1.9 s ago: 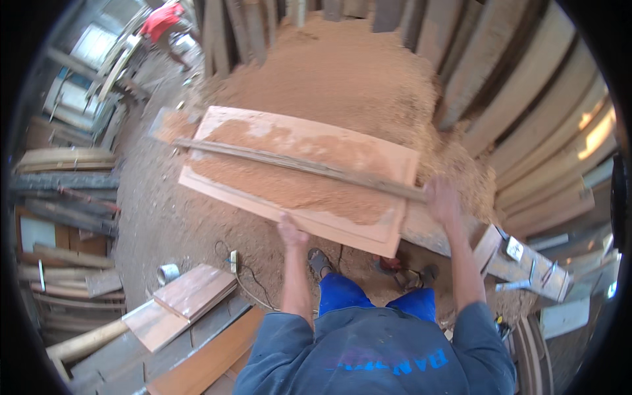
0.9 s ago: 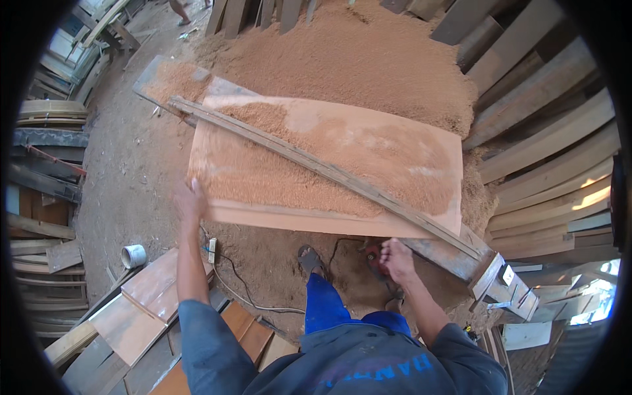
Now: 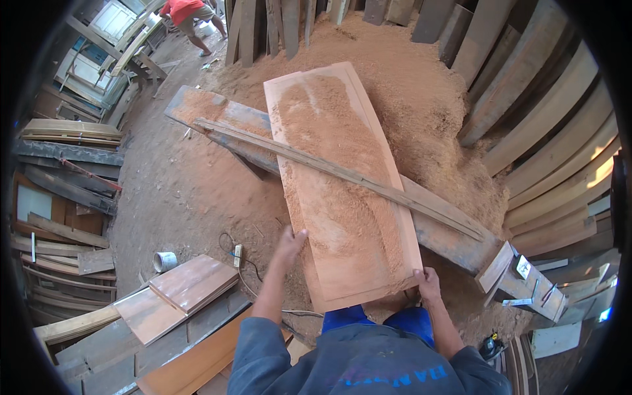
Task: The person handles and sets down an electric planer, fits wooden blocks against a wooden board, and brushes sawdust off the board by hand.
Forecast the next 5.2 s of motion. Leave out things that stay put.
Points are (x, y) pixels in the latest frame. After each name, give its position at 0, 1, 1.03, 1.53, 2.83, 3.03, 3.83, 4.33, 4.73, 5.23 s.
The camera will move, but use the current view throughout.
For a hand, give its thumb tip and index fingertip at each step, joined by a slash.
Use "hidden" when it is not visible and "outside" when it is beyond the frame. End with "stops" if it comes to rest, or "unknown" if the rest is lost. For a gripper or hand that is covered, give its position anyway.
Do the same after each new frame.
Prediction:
large sawdust-covered wooden panel: (338, 183) (351, 197) (349, 199) (319, 181) (317, 185) (315, 188) (314, 180) (324, 177) (320, 178) (317, 177)
left hand: (297, 229)/(295, 225) (316, 217)/(317, 213) (318, 224)/(319, 220) (275, 202)/(278, 199) (327, 237)/(331, 236) (325, 238)/(329, 238) (280, 224)/(261, 222) (309, 239)/(323, 231) (325, 243)/(314, 236) (272, 196)/(248, 182)
right hand: (417, 270)/(417, 272) (439, 282)/(429, 278) (442, 284)/(431, 280) (418, 254)/(410, 249) (424, 214)/(429, 211) (426, 204)/(432, 199) (443, 192)/(450, 194) (440, 189)/(447, 193) (434, 189)/(441, 195) (450, 193)/(454, 196)

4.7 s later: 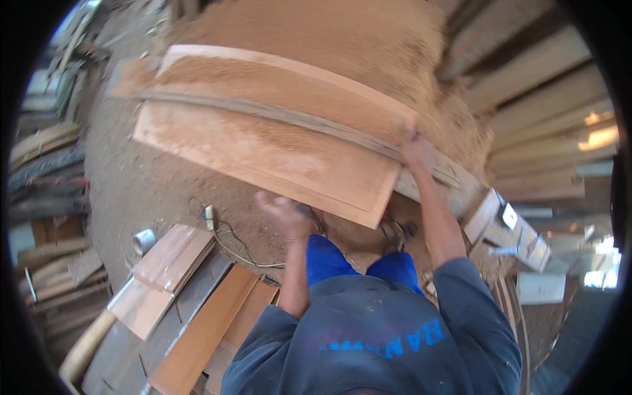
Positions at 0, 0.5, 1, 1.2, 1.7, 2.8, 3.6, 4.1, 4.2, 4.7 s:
short grooved wooden block: (482, 215) (482, 215) (482, 215) (482, 215) (482, 215) (439, 195) (288, 209) (283, 214) (272, 221) (322, 218)
left hand: (290, 199)/(277, 192) (226, 154)/(198, 145) (162, 132)/(169, 131) (215, 157)/(218, 156) (349, 209)/(348, 201) (374, 235)/(371, 225) (285, 202)/(279, 194) (279, 204)/(274, 197) (274, 209)/(270, 203) (318, 210)/(312, 198)
right hand: (410, 129)/(418, 135) (428, 134)/(433, 137) (441, 149)/(444, 142) (423, 135)/(428, 141) (438, 147)/(441, 143) (438, 224)/(433, 201) (329, 114)/(338, 102) (331, 115)/(339, 103) (331, 115)/(340, 102) (344, 186)/(346, 172)

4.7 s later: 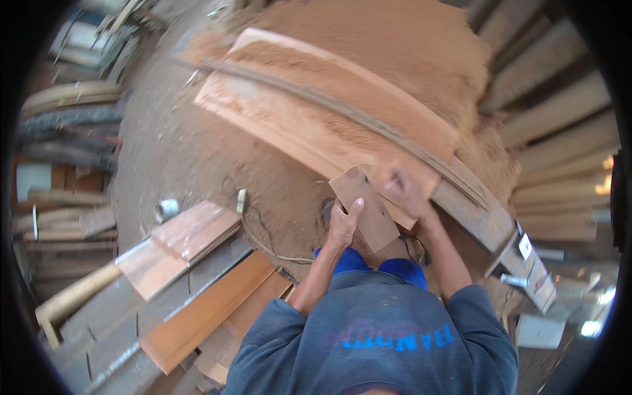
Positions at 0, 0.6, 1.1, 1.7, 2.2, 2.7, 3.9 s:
short grooved wooden block: (364, 208) (498, 235) (483, 216) stops
left hand: (360, 202)/(354, 192) (387, 164)/(375, 137) (387, 166)/(379, 138) (400, 161)/(404, 131) (404, 154)/(399, 118) (399, 151)/(394, 117) (419, 166)/(421, 146)
right hand: (385, 185)/(387, 175) (495, 235)/(489, 236) (455, 261)/(455, 262) (366, 297)/(366, 302) (366, 295)/(364, 298) (367, 291)/(373, 293) (399, 238)/(406, 225)

